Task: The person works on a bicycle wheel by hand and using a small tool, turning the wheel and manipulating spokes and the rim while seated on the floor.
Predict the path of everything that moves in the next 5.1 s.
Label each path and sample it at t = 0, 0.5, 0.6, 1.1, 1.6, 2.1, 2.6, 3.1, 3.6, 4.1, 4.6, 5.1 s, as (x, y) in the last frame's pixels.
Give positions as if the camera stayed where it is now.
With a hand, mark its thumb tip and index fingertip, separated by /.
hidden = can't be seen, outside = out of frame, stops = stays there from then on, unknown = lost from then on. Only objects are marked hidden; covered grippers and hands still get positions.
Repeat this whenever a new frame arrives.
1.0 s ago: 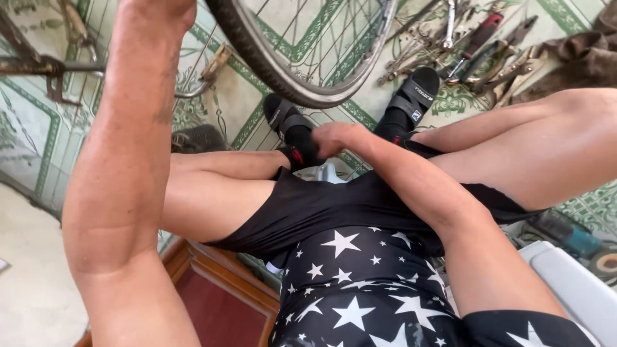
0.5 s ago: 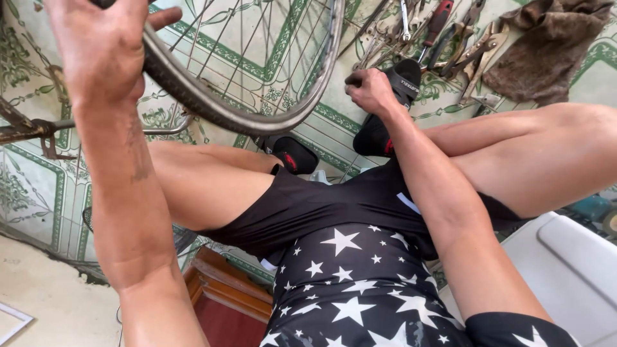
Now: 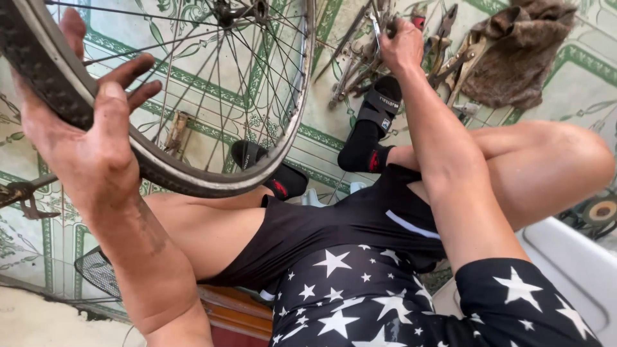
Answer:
bicycle wheel: (183, 53) (199, 74) (197, 81) (231, 116) (223, 104) (222, 102) (206, 98) (209, 101) (206, 108) stops
small silver wrench: (376, 29) (385, 47) (391, 31) (355, 61) (332, 113) (328, 104) (325, 99) (332, 107) (330, 108) (319, 94) (329, 103) (331, 112)
left hand: (111, 112)/(38, 50) (102, 73)/(32, 8) (99, 77)/(25, 9) (151, 92)/(156, 88) (161, 97)/(104, 63) (163, 89)/(123, 63) (129, 98)/(68, 61) (131, 95)/(79, 61) (134, 92)/(95, 67) (135, 93)/(98, 67) (138, 88)/(106, 69) (134, 92)/(90, 63)
right hand: (383, 33)/(391, 27) (391, 51)/(386, 46) (401, 35)/(396, 31) (372, 46)/(369, 57) (337, 107)/(335, 105) (335, 97)/(337, 99) (340, 87)/(338, 91) (341, 99)/(339, 102) (339, 100)/(337, 103) (322, 86)/(323, 92) (338, 98)/(335, 100) (335, 105)/(334, 104)

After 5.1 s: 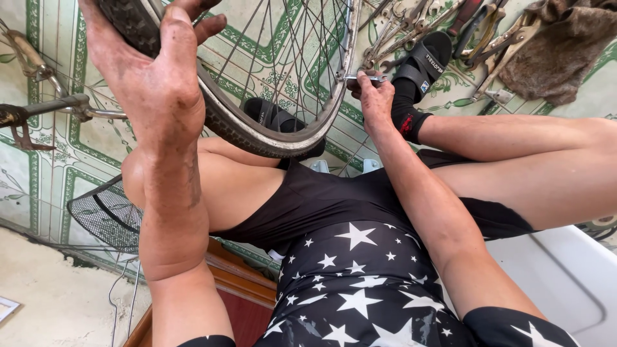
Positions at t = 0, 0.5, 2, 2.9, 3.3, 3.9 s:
bicycle wheel: (253, 40) (265, 35) (260, 44) (263, 41) (261, 47) (269, 31)
small silver wrench: (362, 79) (354, 59) (366, 76) (371, 69) (370, 75) (359, 59)
left hand: (176, 10)/outside (182, 17)/outside (185, 8)/outside (183, 7)/outside (186, 9)/outside (189, 10)/outside
right hand: (362, 74)/(360, 73) (353, 52)/(352, 59) (368, 71)/(362, 72) (376, 63)/(371, 63) (371, 69)/(366, 68) (362, 43)/(359, 52)

